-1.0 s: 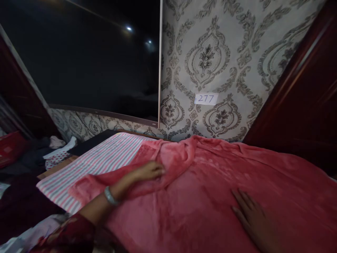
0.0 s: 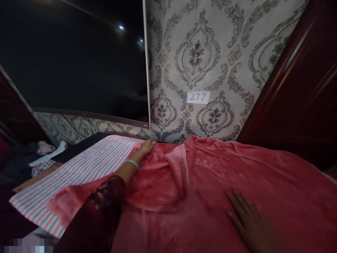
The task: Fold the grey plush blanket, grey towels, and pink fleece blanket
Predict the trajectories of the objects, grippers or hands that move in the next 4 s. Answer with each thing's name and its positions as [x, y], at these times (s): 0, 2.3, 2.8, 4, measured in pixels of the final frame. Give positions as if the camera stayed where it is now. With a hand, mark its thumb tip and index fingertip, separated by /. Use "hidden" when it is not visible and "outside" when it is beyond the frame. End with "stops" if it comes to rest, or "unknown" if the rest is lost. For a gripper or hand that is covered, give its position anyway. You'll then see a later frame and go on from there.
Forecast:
pink fleece blanket: [200, 195] [201, 192] [207, 195] [176, 193]
left hand: [156, 143]/[156, 142] [132, 149]/[132, 148] [103, 203]/[96, 196] [97, 211]/[108, 186]

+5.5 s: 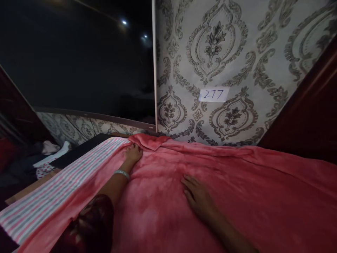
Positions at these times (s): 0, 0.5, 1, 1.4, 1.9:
pink fleece blanket: [190, 197] [197, 194] [194, 196] [193, 198] [207, 212]
left hand: [141, 149]/[139, 146] [157, 137]/[155, 135] unknown
right hand: [186, 189]/[180, 180] [187, 189]/[180, 179] [187, 189]/[180, 179] [187, 189]/[180, 180] [186, 202]/[179, 194]

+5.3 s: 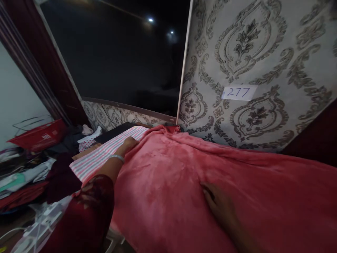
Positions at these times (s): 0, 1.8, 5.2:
pink fleece blanket: [205, 190] [243, 197] [245, 191]
right hand: [206, 190]/[200, 184] [259, 207]/[250, 197] unknown

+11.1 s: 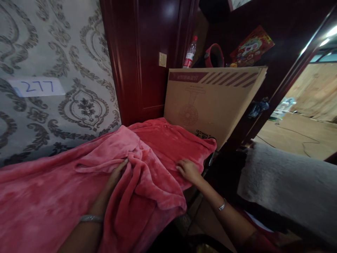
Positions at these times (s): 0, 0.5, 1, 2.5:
pink fleece blanket: [103, 186] [80, 206] [84, 199] [97, 191]
right hand: [178, 167]/[175, 167] [121, 213]/[114, 185] [166, 139]/[161, 137] [212, 146]/[210, 139]

